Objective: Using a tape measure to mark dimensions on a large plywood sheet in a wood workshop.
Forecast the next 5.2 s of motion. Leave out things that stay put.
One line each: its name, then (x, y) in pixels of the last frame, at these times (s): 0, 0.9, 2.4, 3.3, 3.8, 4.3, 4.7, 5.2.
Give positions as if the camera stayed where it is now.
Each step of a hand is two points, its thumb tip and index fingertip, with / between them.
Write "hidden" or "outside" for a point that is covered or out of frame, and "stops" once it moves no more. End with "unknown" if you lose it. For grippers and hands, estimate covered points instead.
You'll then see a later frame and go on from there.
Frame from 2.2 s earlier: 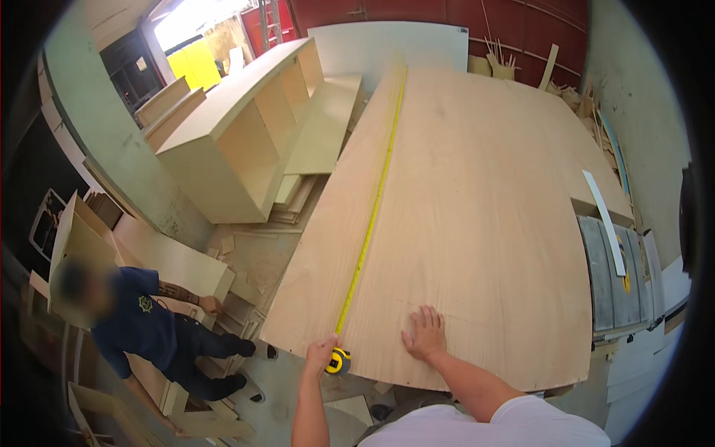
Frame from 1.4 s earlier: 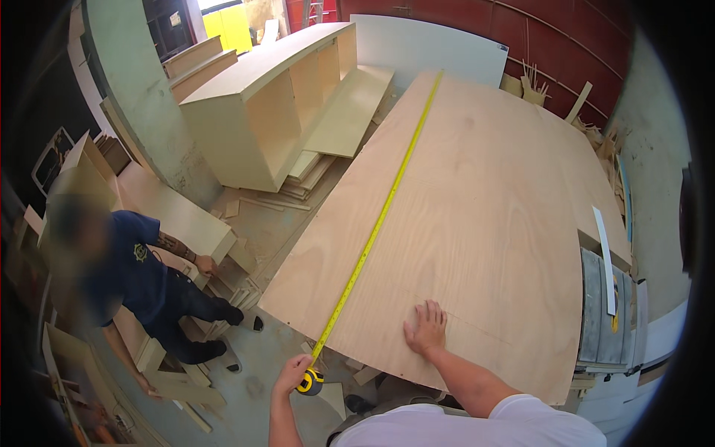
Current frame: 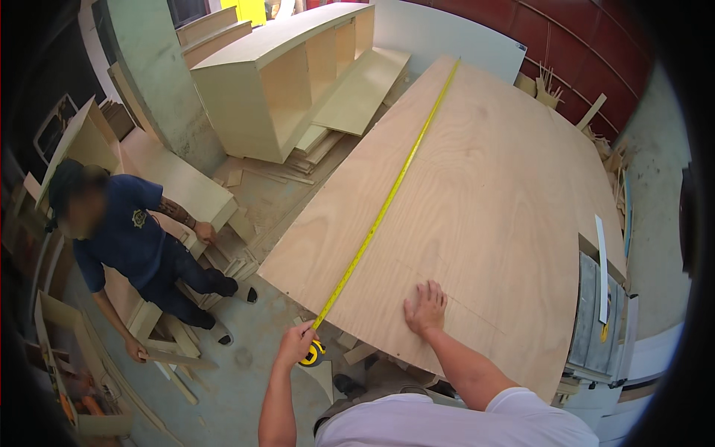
yellow and black tape measure: (312, 353) (314, 351) (310, 345) (312, 344) (309, 343) (319, 349) (331, 342) (328, 353)
left hand: (312, 331)/(315, 323) (319, 328)/(324, 326) (315, 318)/(319, 321) (315, 316)/(318, 324) (317, 316)/(321, 319) (323, 320)/(324, 327) (334, 315)/(335, 313) (334, 326)/(334, 327)

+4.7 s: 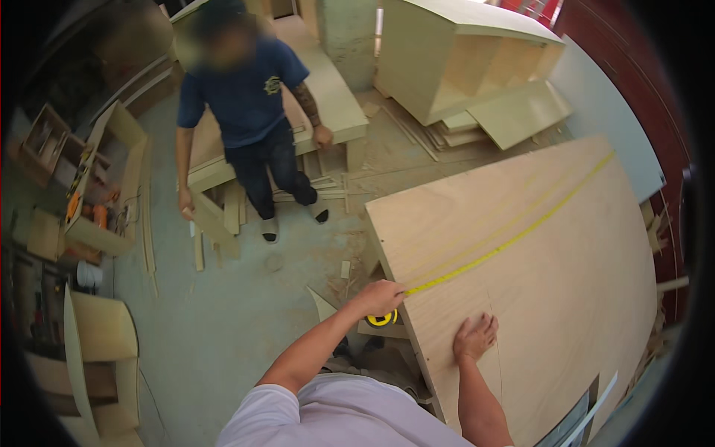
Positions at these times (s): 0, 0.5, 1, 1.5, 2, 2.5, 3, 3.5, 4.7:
yellow and black tape measure: (381, 317) (373, 326) (382, 329) (384, 330) (382, 330) (367, 335) (362, 340) stops
left hand: (403, 296)/(402, 294) (397, 306)/(394, 306) (403, 308)/(396, 309) (404, 311)/(398, 311) (403, 307)/(395, 307) (392, 319)/(389, 328) (384, 324)/(382, 332) (384, 325)/(385, 327) (379, 326)/(375, 331)

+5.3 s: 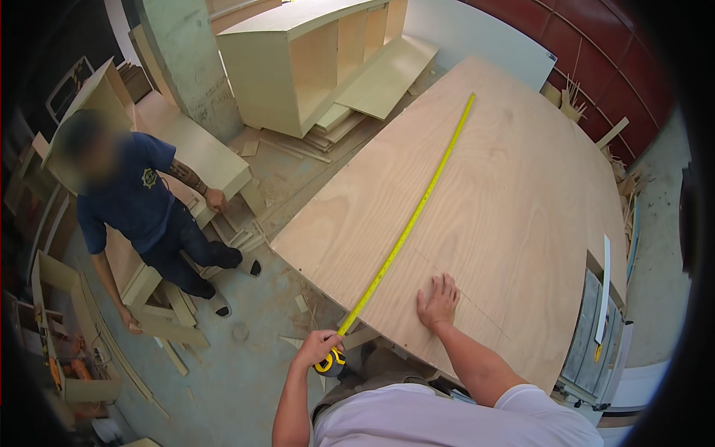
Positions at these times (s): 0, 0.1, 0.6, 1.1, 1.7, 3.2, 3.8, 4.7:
yellow and black tape measure: (330, 362) (329, 363) (327, 363) (325, 374) (314, 444) (308, 436) (329, 421) (353, 412)
left hand: (340, 339)/(341, 344) (340, 339)/(342, 345) (338, 339)/(339, 346) (333, 350)/(337, 353) (306, 425)/(317, 432) (286, 422)/(308, 425) (307, 402)/(329, 408) (331, 398)/(348, 400)

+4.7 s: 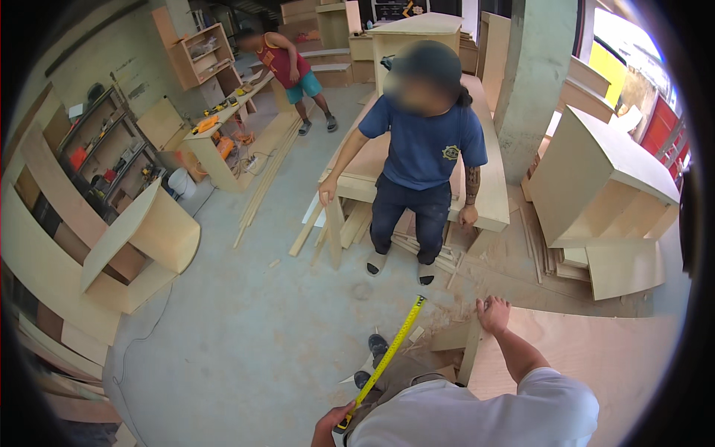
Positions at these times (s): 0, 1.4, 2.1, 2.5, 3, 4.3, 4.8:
yellow and black tape measure: (344, 422) (339, 426) (349, 395) (356, 396) (345, 409) (348, 414) (347, 416)
left hand: (354, 402)/(354, 414) (334, 414)/(343, 427) (379, 394)/(371, 405) (378, 388)/(371, 398) (356, 393)/(354, 400) (349, 405)/(350, 409) (348, 408)/(349, 412)
right hand: (481, 301)/(487, 305) (480, 296)/(491, 303) (466, 293)/(473, 301) (465, 292)/(472, 300) (465, 294)/(473, 301) (471, 294)/(480, 300) (471, 292)/(480, 298)

